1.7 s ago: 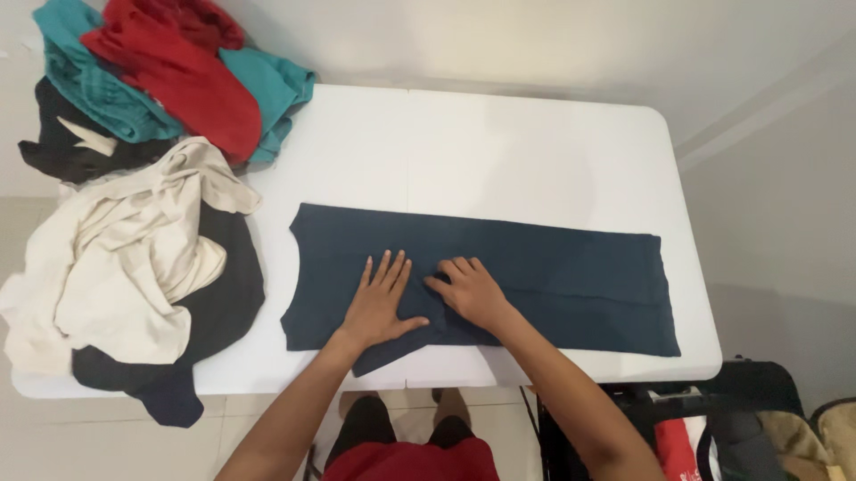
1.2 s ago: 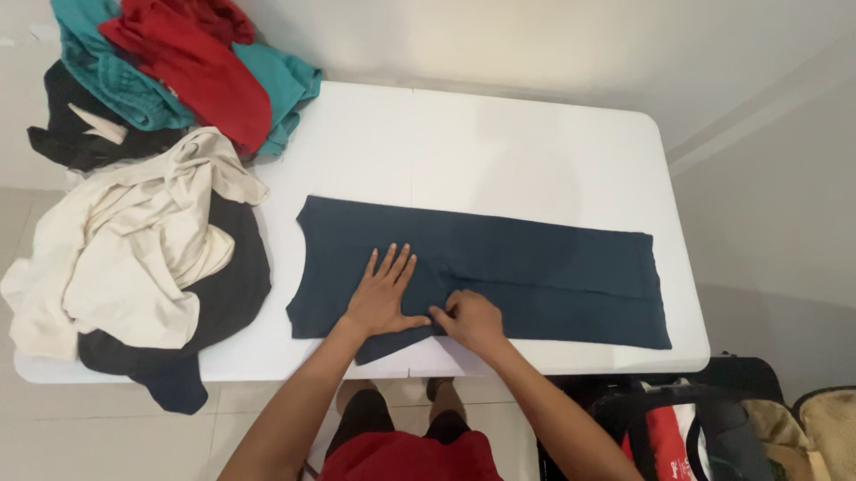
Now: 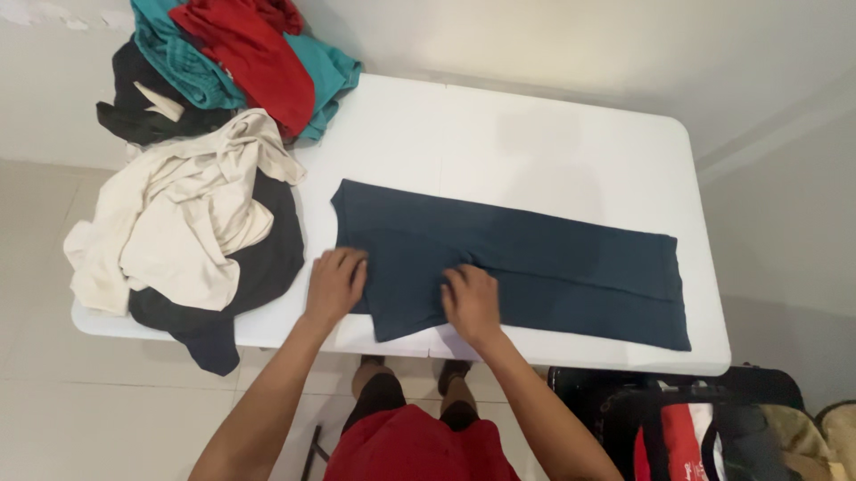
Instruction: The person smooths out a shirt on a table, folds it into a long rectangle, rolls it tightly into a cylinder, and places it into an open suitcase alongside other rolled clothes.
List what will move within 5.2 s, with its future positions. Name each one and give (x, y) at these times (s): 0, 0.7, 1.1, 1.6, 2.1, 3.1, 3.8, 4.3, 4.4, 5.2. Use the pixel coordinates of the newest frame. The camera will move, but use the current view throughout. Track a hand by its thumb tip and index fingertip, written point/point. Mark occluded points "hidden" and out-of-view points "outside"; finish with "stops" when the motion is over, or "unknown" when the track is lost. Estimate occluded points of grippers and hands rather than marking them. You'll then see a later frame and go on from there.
left hand: (370, 274)/(368, 263) (379, 321)/(370, 250) (379, 302)/(369, 250) (456, 268)/(470, 256) (465, 262)/(464, 254) (375, 286)/(374, 279) (381, 206)/(374, 206) (421, 239)/(427, 226) (422, 247)/(428, 230) (381, 296)/(362, 260)
right hand: (442, 291)/(446, 272) (400, 320)/(401, 279) (398, 369)/(390, 333) (487, 273)/(477, 253) (484, 283)/(476, 253) (454, 322)/(454, 299) (463, 234)/(467, 205) (437, 251)/(436, 231) (434, 257)/(436, 232) (388, 252)/(388, 221)

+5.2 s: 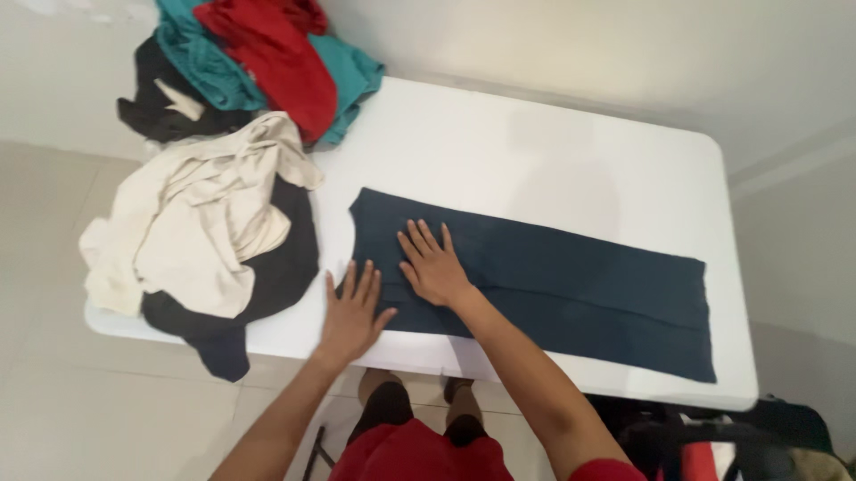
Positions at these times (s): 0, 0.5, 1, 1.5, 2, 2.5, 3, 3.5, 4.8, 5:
navy blue T-shirt: (524, 285) (515, 281) (510, 282) (505, 280) (515, 277) (524, 281) (522, 285) (525, 286) (514, 284) (515, 281)
left hand: (394, 310)/(376, 271) (392, 321)/(374, 293) (335, 325)/(321, 330) (326, 277)/(322, 281) (342, 199)/(338, 200) (364, 192)/(358, 185) (403, 281)/(395, 258) (375, 285)/(376, 279) (390, 220)/(359, 191) (431, 243)/(419, 210)
right hand: (403, 264)/(404, 232) (369, 193)/(371, 185) (351, 196)/(360, 185) (369, 279)/(371, 271) (373, 281)/(375, 277) (435, 276)/(445, 246) (458, 282)/(471, 251) (459, 280)/(471, 248) (445, 269)/(462, 235) (462, 277)/(483, 246)

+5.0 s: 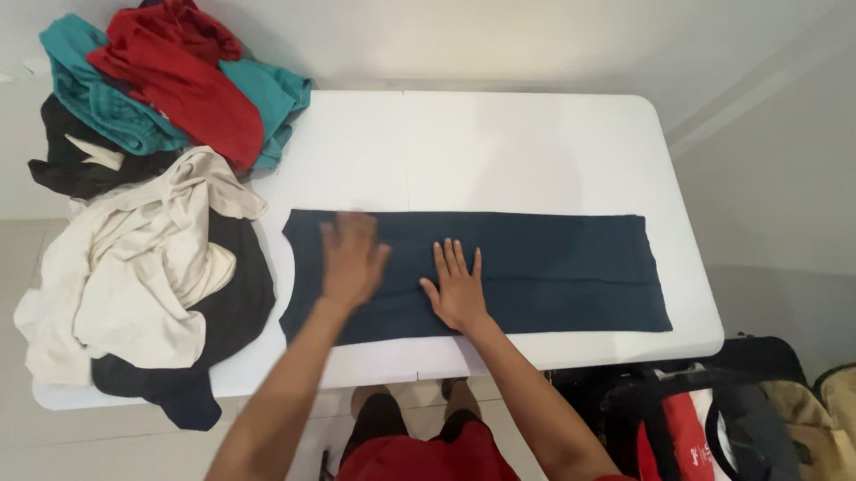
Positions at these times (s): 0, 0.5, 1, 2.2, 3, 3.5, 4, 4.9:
navy blue T-shirt: (475, 274) (474, 275) (470, 272) (466, 280) (458, 282) (461, 278) (449, 275) (395, 276)
left hand: (386, 252)/(368, 221) (461, 296)/(460, 266) (476, 288)/(466, 275) (584, 348)/(585, 313) (600, 348)/(602, 321) (573, 336)/(575, 312) (498, 245)/(498, 234) (303, 246)/(327, 252)
right hand: (423, 280)/(439, 245) (494, 287)/(504, 258) (623, 287)/(642, 265) (647, 292)/(670, 293) (634, 281)/(652, 280) (644, 276)/(644, 284) (577, 236)/(569, 233) (328, 284)/(329, 247)

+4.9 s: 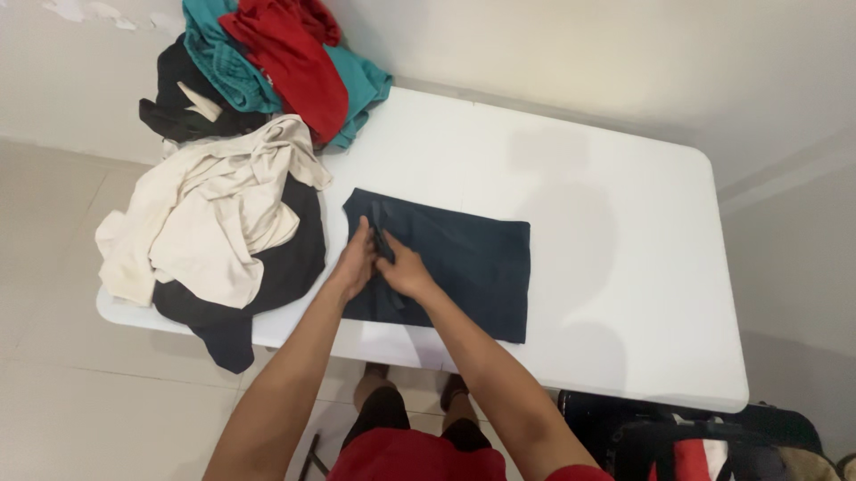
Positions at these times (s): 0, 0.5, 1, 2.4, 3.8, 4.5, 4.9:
navy blue T-shirt: (439, 267) (437, 268) (437, 269) (456, 247) (468, 267) (464, 266) (468, 260)
left hand: (362, 220)/(378, 233) (396, 214)/(377, 227) (386, 214)/(370, 197) (452, 263)/(455, 220) (425, 233)/(409, 230) (420, 191)/(412, 185) (442, 279)/(429, 250)
right hand: (377, 260)/(384, 226) (399, 297)/(390, 286) (523, 230)/(525, 226) (534, 280)/(543, 289) (520, 252)/(531, 237) (514, 208)/(522, 193) (432, 229)/(426, 205)

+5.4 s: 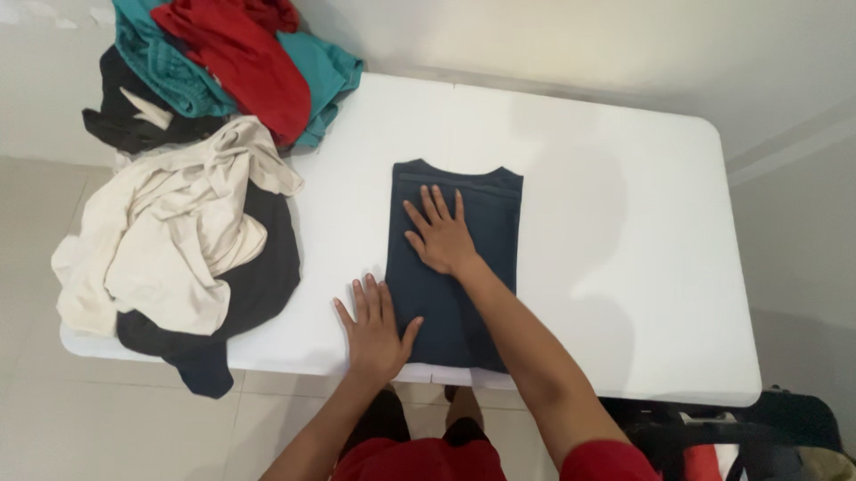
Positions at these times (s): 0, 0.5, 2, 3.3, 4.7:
navy blue T-shirt: (453, 266) (453, 269) (454, 285) stops
left hand: (418, 316)/(382, 281) (454, 304)/(434, 266) (377, 388)/(375, 371) (373, 328)/(363, 318) (449, 381)/(453, 362)
right hand: (409, 233)/(410, 202) (477, 277)/(490, 248) (492, 407)/(507, 372) (388, 399)/(380, 360) (460, 384)/(464, 367)

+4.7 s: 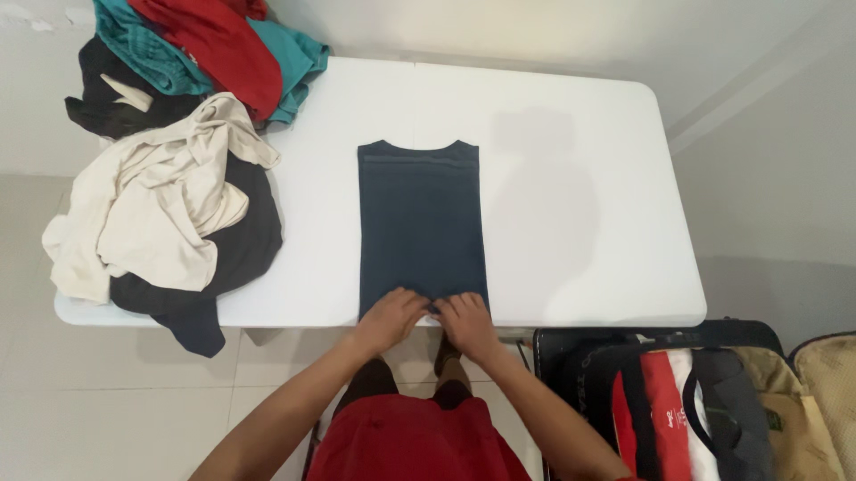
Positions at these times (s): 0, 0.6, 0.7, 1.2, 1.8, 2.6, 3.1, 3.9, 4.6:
navy blue T-shirt: (421, 230) (421, 227) (419, 227) (423, 226) (422, 223) (420, 225) (421, 216) (421, 241) (425, 262)
left hand: (424, 314)/(427, 297) (419, 309)/(427, 295) (422, 314)/(427, 294) (398, 313)/(401, 297) (366, 301)/(372, 284) (419, 290)/(421, 272) (416, 277)/(418, 254) (427, 298)/(420, 261) (422, 308)/(420, 263)
right hand: (436, 317)/(439, 302) (463, 298)/(482, 288) (465, 298)/(481, 287) (429, 307)/(434, 288) (429, 304)/(434, 284) (434, 299)/(435, 274) (435, 279)/(434, 253) (435, 285)/(435, 257) (430, 301)/(435, 267)

